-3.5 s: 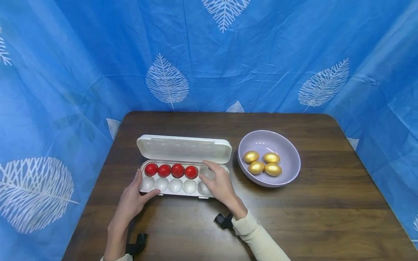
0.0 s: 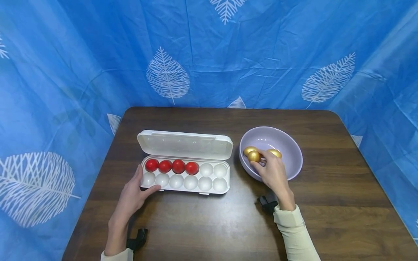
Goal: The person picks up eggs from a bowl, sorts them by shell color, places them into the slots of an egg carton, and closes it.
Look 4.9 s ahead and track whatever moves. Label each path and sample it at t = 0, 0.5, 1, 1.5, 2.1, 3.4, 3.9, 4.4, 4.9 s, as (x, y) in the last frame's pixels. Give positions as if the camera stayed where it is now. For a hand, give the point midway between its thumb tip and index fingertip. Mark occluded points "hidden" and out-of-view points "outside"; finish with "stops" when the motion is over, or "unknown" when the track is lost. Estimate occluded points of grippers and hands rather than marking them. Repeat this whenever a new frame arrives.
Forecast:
gold egg: (254, 157) (255, 154) (251, 158) (226, 173) (184, 182) (147, 178) stops
right hand: (255, 158) (256, 156) (254, 161) (228, 176) (184, 184) (147, 177) (146, 178) (148, 177) (151, 179)

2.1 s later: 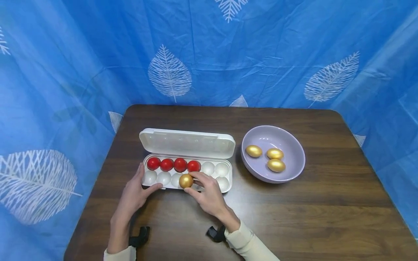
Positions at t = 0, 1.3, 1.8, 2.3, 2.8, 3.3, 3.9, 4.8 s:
gold egg: (186, 181) (149, 176) stops
right hand: (186, 183) (148, 175) (148, 177) (149, 175) (152, 178) (175, 187) (224, 177) (273, 161)

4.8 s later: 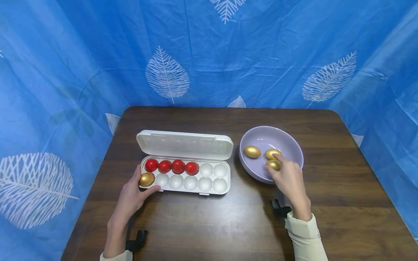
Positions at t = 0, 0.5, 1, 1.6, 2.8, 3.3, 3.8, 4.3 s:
gold egg: (273, 165) (270, 165) (270, 164) (274, 158) (264, 158) (215, 171) (171, 176) (161, 178)
right hand: (271, 162) (271, 163) (270, 164) (275, 157) (266, 160) (216, 172) (168, 178) (159, 178)

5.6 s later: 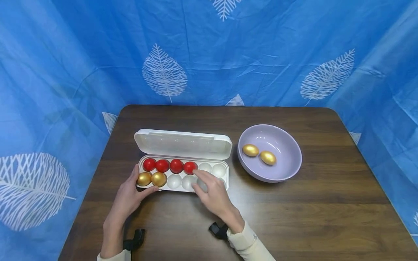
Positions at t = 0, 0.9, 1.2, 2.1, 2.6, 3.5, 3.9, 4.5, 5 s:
gold egg: (268, 157) (268, 157) (268, 157) (265, 157) (267, 152) (250, 156) (197, 178) (176, 179) (175, 182)
right hand: (193, 179) (268, 157) (271, 153) (266, 155) (268, 150) (251, 157) (197, 179) (173, 180) (170, 184)

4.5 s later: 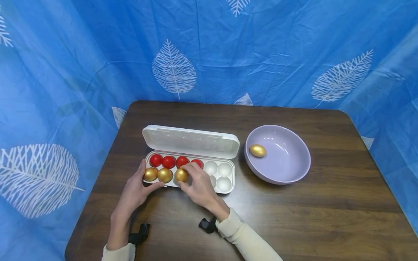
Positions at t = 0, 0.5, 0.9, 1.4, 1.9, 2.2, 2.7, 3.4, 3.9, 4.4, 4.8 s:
right hand: (179, 177) (176, 180) (176, 180) (181, 179) (211, 171) (230, 165) (252, 156) (259, 147) (255, 152) stops

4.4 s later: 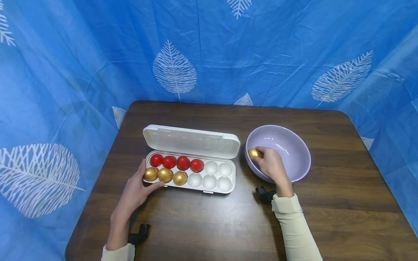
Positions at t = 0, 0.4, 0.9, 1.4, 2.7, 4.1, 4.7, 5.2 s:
gold egg: (255, 154) (257, 152) (260, 144) (258, 148) (195, 180) (193, 180) (193, 180) hidden
white plastic egg carton with hinged lid: (191, 158) (191, 158) (191, 158) (191, 158) (191, 158) (191, 158) (187, 166) (189, 171)
right hand: (254, 153) (257, 152) (263, 144) (262, 150) (194, 182) (216, 138) (211, 165) (214, 182)

